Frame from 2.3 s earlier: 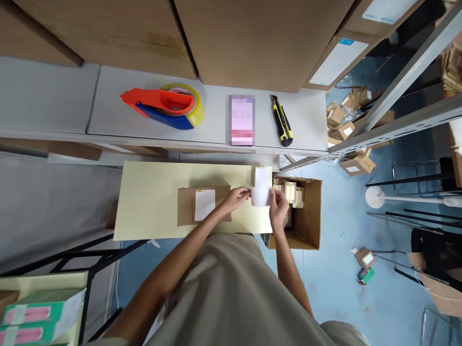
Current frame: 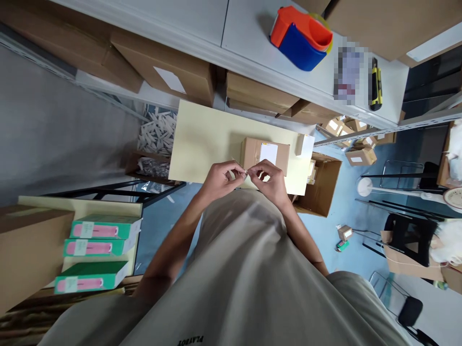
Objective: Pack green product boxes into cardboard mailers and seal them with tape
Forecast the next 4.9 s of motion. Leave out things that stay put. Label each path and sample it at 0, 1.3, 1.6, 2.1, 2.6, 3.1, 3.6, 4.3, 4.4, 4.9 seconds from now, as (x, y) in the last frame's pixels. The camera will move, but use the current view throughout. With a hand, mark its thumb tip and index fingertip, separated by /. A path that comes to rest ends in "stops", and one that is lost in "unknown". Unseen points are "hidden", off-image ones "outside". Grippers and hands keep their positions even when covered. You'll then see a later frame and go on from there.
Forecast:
white shipping label: (248, 174) (274, 162) (265, 166) (271, 167) (271, 172) (272, 168) (264, 157) (262, 158) (263, 157) (265, 156)
left hand: (245, 175)/(245, 177) (197, 135)/(194, 137) (266, 160)/(259, 162) (265, 166)/(258, 166) (261, 169)/(253, 159) (268, 168)/(265, 168) (260, 159)/(259, 161) stops
right hand: (248, 171)/(248, 176) (286, 163)/(285, 168) (267, 173)/(263, 173) (289, 168)/(285, 171) (288, 173)/(283, 177) (282, 156)/(281, 158) (261, 145)/(267, 144) (255, 143)/(262, 138) (253, 141)/(261, 135) (263, 157)/(259, 145)

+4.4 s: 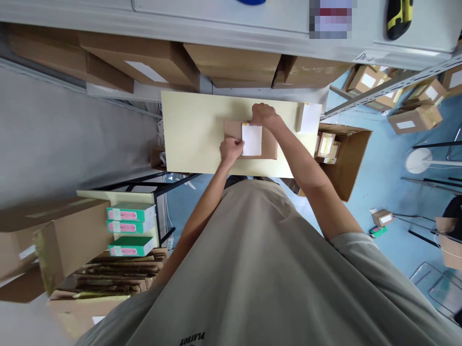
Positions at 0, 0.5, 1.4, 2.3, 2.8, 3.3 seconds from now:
white shipping label: (252, 140) (252, 138) (253, 141) (255, 143) (255, 143) (260, 135)
sealed small cardboard parcel: (250, 140) (250, 140) (250, 140) (250, 140) (250, 140) (257, 149)
left hand: (242, 143)/(244, 144) (243, 142)/(244, 145) (242, 145)/(242, 147) (247, 155)/(252, 139) (239, 167)/(232, 145) (229, 157)/(230, 150)
right hand: (237, 122)/(248, 114) (243, 141)/(239, 127) (244, 169)/(241, 151) (251, 162)/(252, 145) (267, 165)/(282, 149) (278, 166)/(279, 161)

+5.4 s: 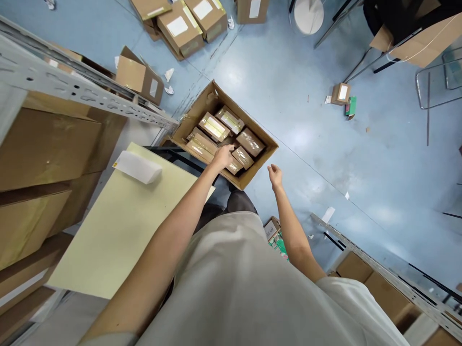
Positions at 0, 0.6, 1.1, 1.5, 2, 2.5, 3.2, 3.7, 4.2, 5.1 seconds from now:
right hand: (268, 164)/(268, 164) (211, 173)/(215, 172) (160, 220)/(169, 211) (137, 255)/(147, 241) (88, 284)/(107, 260) outside outside outside outside outside

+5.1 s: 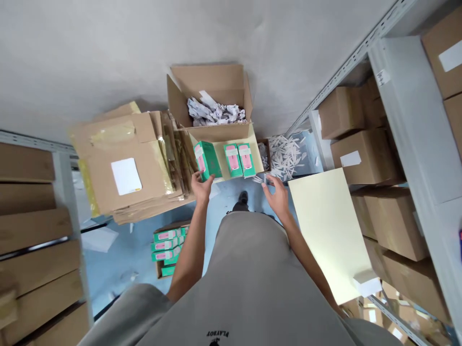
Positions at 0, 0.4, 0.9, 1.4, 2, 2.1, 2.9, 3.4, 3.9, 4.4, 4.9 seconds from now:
green and pink product box: (207, 161) (284, 186) (335, 237) (366, 249) (366, 229) (363, 224) (367, 232) (368, 230) (368, 236) (365, 234) (362, 230)
left hand: (214, 175)/(205, 171) (271, 191)/(267, 183) (342, 226)/(330, 219) (366, 235)/(352, 233) (349, 236)/(344, 219) (349, 232)/(343, 215) (346, 230)/(338, 222) (340, 232)/(339, 218) (343, 232)/(336, 223) (337, 236)/(335, 218) (338, 210)/(330, 211)
right hand: (264, 183)/(264, 176) (292, 193)/(306, 177) (325, 247)/(342, 240) (364, 266)/(351, 253) (362, 247)/(351, 240) (365, 245)/(357, 240) (363, 235)/(357, 233) (359, 233)/(361, 235) (360, 238)/(354, 240) (368, 232)/(372, 230) (350, 236)/(358, 232)

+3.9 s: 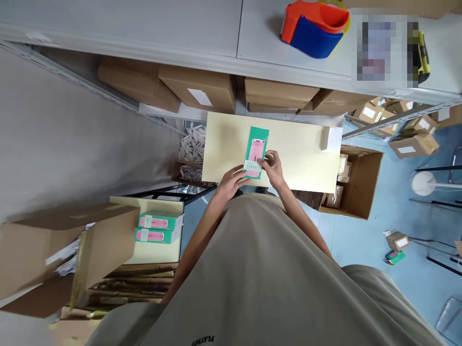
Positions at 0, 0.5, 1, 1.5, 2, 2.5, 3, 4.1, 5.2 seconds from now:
green and pink product box: (256, 153) (252, 154) (243, 160) (247, 169) (252, 157) (241, 159) (225, 152) (222, 138) (222, 138)
folding cardboard mailer with old tape: (74, 334) (74, 334) (74, 334) (74, 334) (74, 334) (74, 334) (74, 334) (74, 334) outside
left hand: (248, 172)/(245, 166) (253, 176)/(239, 166) (232, 158)/(234, 163) (236, 166)/(236, 165) (240, 171)/(233, 166) (237, 138)/(231, 135) (214, 160)/(214, 164) (181, 183)/(187, 182) (143, 340)/(150, 335)
right hand: (258, 158)/(266, 156) (258, 143)/(267, 129) (244, 176)/(247, 162) (249, 185)/(251, 173) (268, 143)/(267, 147) (250, 165)/(247, 177) unknown

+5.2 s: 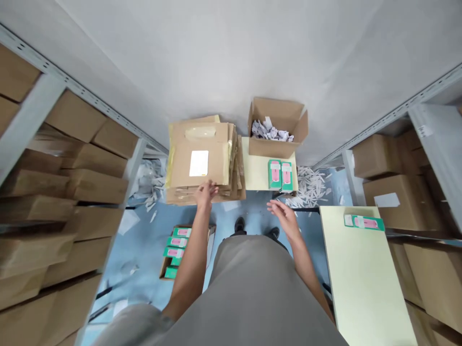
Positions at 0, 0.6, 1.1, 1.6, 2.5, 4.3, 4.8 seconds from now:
folding cardboard mailer with old tape: (199, 159) (177, 150) (313, 125) (439, 279) (446, 311) (413, 299) (424, 294)
left hand: (209, 178)/(209, 182) (184, 172)/(181, 180) (269, 173)/(264, 166) (376, 232)/(367, 223) (417, 270)/(407, 256) (389, 262)/(373, 258) (397, 258)/(384, 250)
right hand: (273, 204)/(269, 201) (251, 200)/(251, 196) (363, 240)/(359, 233) (440, 323)/(433, 321) (429, 331)/(411, 315) (408, 320)/(384, 296) (419, 314)/(407, 299)

